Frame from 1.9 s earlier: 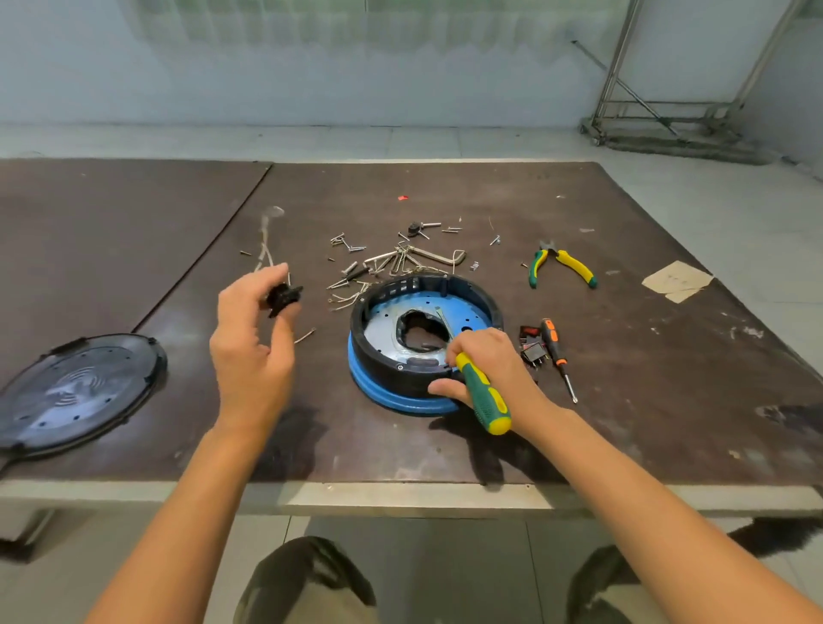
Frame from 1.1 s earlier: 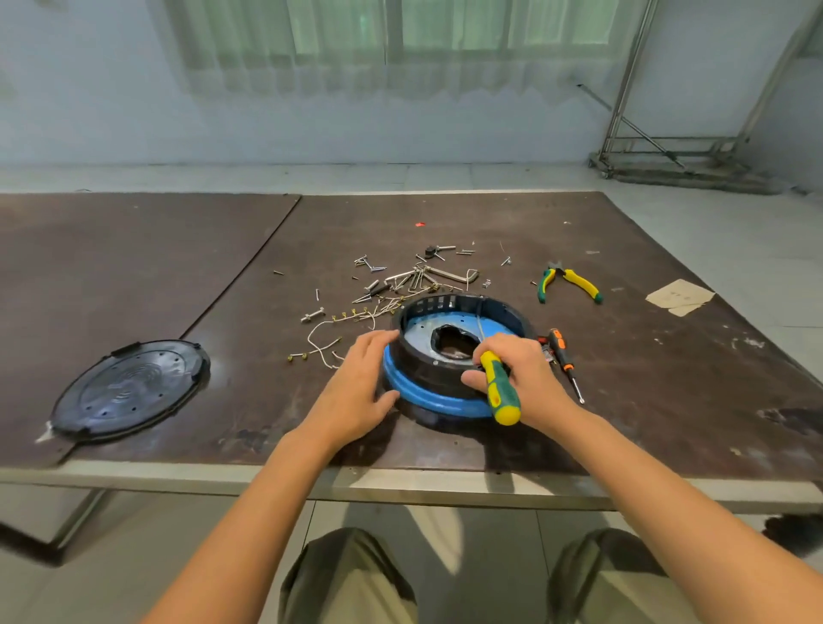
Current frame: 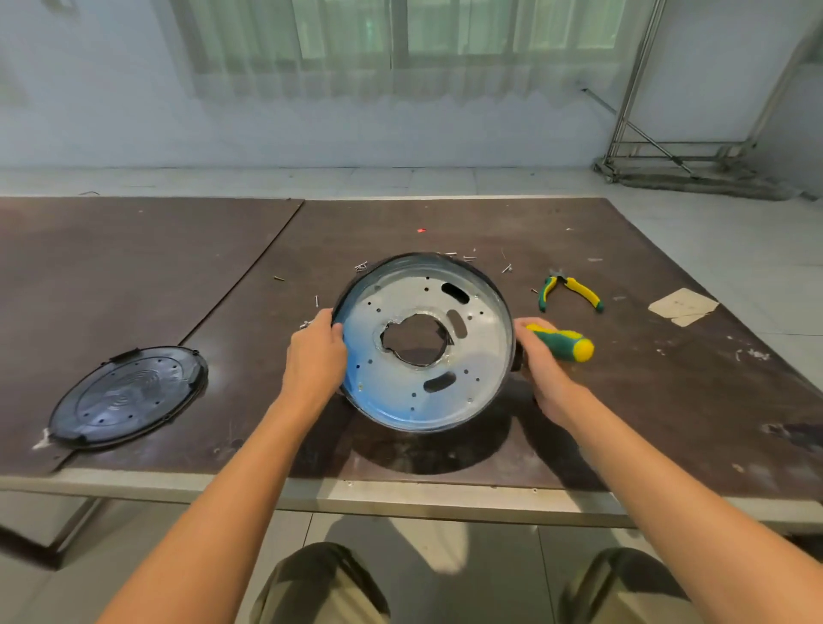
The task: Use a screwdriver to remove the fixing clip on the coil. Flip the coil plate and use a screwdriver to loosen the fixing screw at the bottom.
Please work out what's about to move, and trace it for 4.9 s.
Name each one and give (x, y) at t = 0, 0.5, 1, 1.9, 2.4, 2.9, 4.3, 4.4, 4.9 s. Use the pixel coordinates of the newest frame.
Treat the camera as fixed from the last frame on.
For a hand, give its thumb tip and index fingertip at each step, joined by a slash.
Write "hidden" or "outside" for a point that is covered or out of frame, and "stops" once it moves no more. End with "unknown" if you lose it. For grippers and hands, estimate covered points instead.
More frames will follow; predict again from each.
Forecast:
round blue metal coil plate with black rim: (423, 342) (422, 373) (456, 373) (456, 371) (451, 373) stops
green and yellow screwdriver: (556, 341) (521, 383) (554, 380) (566, 399) stops
black and orange screwdriver: (558, 359) (558, 359) (564, 354) (573, 348) (538, 303) (504, 338) (485, 354) (491, 355) (480, 357)
left hand: (332, 323)/(336, 333) (340, 336)/(341, 349) (375, 340)/(377, 347) (471, 364)/(465, 345) (482, 390)/(475, 352) (489, 395)/(483, 359) (494, 408)/(484, 362) (497, 405)/(483, 361) (488, 406)/(503, 396)
right hand: (511, 328)/(509, 329) (518, 373)/(507, 358) (546, 371)/(537, 359) (574, 371)/(584, 332) (532, 259)/(520, 287) (517, 318)/(504, 329) (493, 344)/(496, 340) (497, 342)/(511, 340) (510, 357)/(498, 354)

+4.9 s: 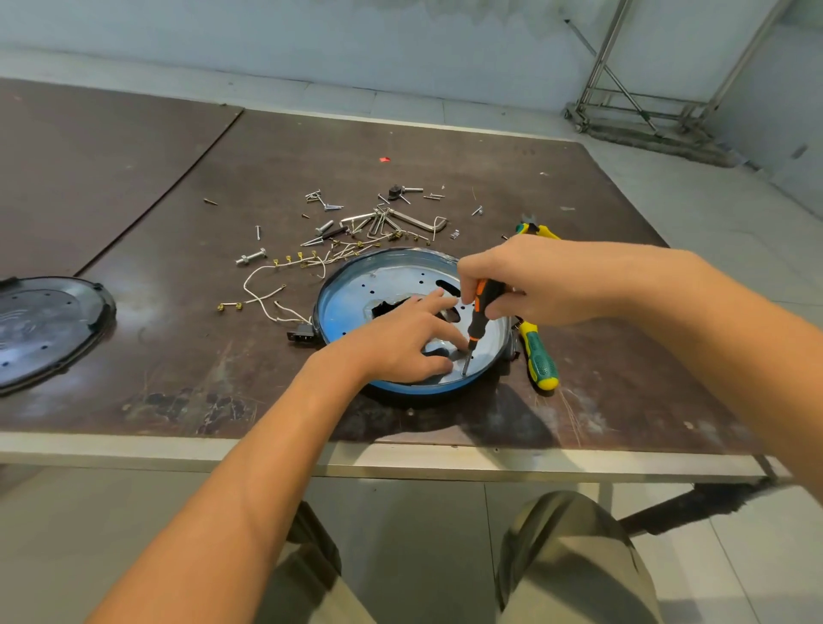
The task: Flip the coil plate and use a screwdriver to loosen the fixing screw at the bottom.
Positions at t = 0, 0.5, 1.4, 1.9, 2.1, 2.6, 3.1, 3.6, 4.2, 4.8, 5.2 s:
left hand: (454, 361)/(470, 351) (475, 366)/(481, 362) (468, 367)/(470, 368) (471, 368)/(469, 365) (470, 371)/(467, 367) (470, 370)/(470, 369) (471, 371)/(471, 363) (471, 370)/(470, 366) (471, 370)/(471, 360) (470, 368)/(467, 354) (471, 368)/(467, 362)
right hand: (486, 310)/(473, 305) (468, 303)/(470, 299) (459, 305)/(466, 269) (479, 320)/(460, 305) (466, 286)/(502, 293) (469, 294)/(485, 295) (461, 291)/(474, 291) (464, 293)/(476, 296) (479, 317)/(453, 298) (449, 306)/(451, 269) (450, 299)/(466, 299)

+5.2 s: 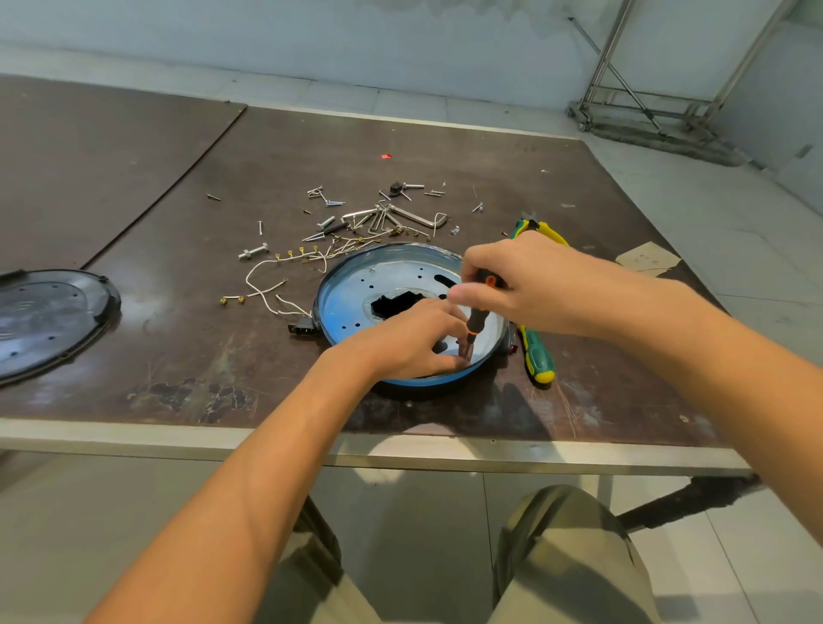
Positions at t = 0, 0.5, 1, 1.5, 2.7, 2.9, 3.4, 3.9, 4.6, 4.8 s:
black and orange screwdriver: (478, 313) (485, 314) (475, 312) (476, 311) (467, 305) (465, 295) (471, 300) (474, 295) (467, 297) (465, 299)
right hand: (448, 291)/(463, 291) (464, 283)/(468, 268) (462, 288)/(467, 283) (466, 289)/(447, 276) (455, 271)/(455, 250) (473, 263)/(455, 239) (464, 266)/(461, 242) (477, 263)/(467, 240) (469, 265)/(459, 241) (464, 260)/(457, 244)

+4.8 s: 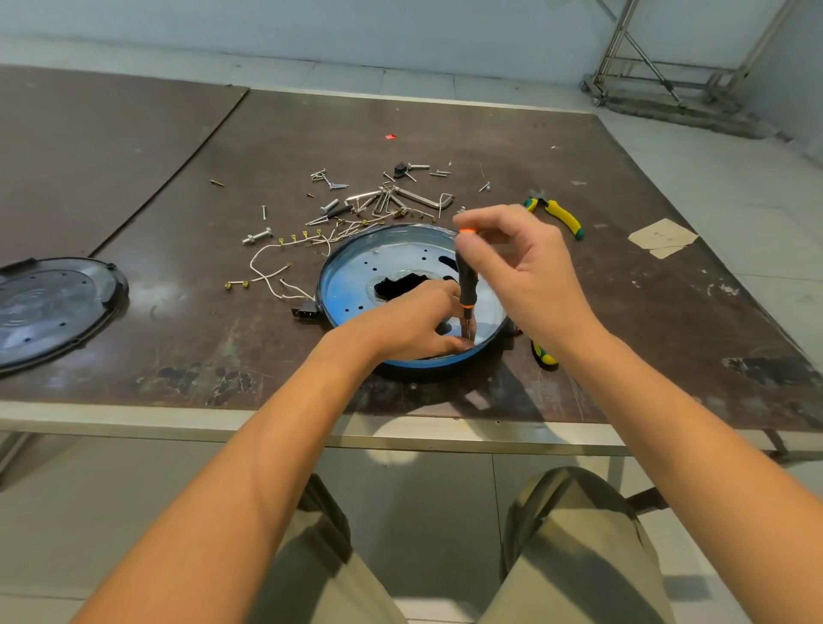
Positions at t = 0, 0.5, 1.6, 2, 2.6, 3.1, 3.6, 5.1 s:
right hand: (466, 238)/(458, 221) (472, 244)/(469, 215) (464, 245)/(467, 222) (470, 248)/(469, 221) (463, 251)/(453, 221) (476, 252)/(460, 224) (464, 257)/(463, 232) (476, 262)/(471, 226)

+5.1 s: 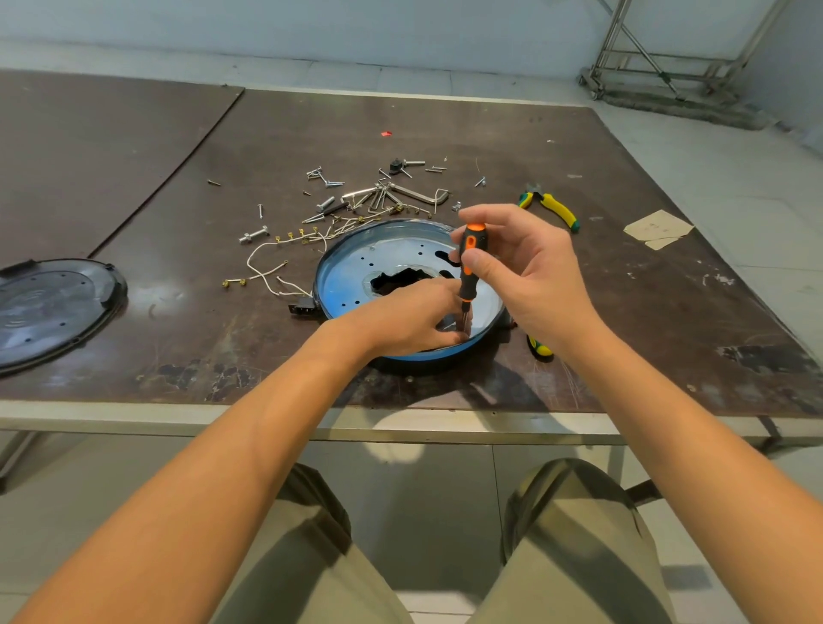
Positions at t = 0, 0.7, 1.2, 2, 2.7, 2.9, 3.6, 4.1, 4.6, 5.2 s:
green and yellow screwdriver: (539, 345) (539, 345) (537, 320) (488, 273) (385, 258) (380, 253) (337, 213) (343, 232) (353, 238) (351, 241)
black and orange screwdriver: (471, 270) (506, 232) (514, 258) (525, 295) (531, 295) (532, 294) (510, 308) (508, 262) (502, 270) (491, 276)
left hand: (468, 334)/(463, 330) (468, 336)/(459, 339) (457, 297)/(462, 315) (492, 229)/(496, 233) (413, 284)/(424, 253) (398, 279)/(409, 242) (363, 211)/(365, 213) (367, 233)/(358, 227) (380, 240)/(364, 228) (379, 252)/(361, 235)
right hand: (468, 254)/(462, 218) (521, 220)/(509, 173) (516, 267)/(531, 276) (482, 247)/(499, 244) (489, 247)/(483, 248) (494, 258)/(487, 237) (491, 248)/(484, 240) (511, 202)/(505, 201) (503, 214)/(498, 210) (485, 227)/(483, 222)

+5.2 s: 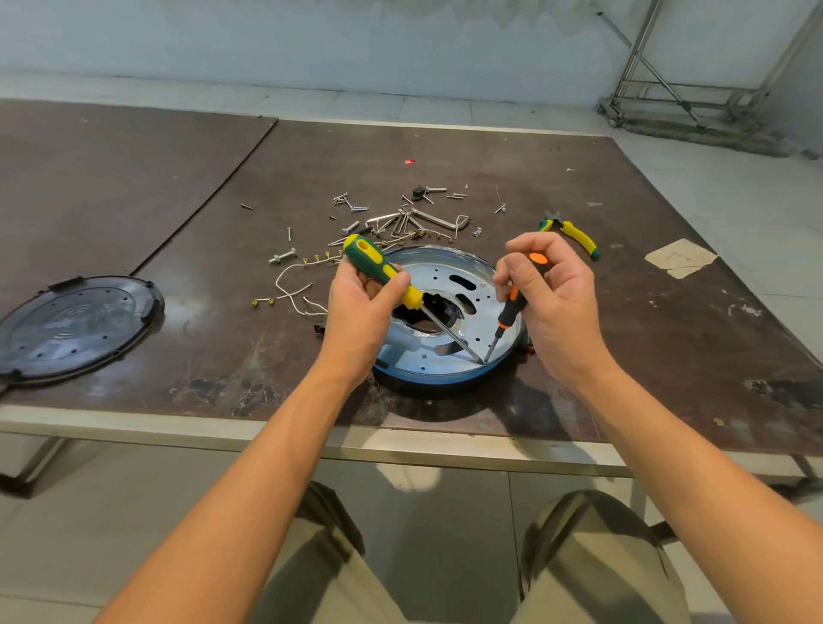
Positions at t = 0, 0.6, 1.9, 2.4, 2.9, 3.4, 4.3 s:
black and orange screwdriver: (513, 304) (502, 298) (500, 297) (501, 289) (499, 294) (500, 300) (504, 293)
left hand: (404, 277)/(387, 261) (403, 280)/(357, 232) (398, 280)/(352, 237) stops
right hand: (507, 257)/(506, 252) (510, 269)/(497, 241) (493, 266)/(499, 248) (505, 267)/(506, 239) (505, 265)/(495, 241) (493, 265)/(500, 245) (517, 260)/(508, 237)

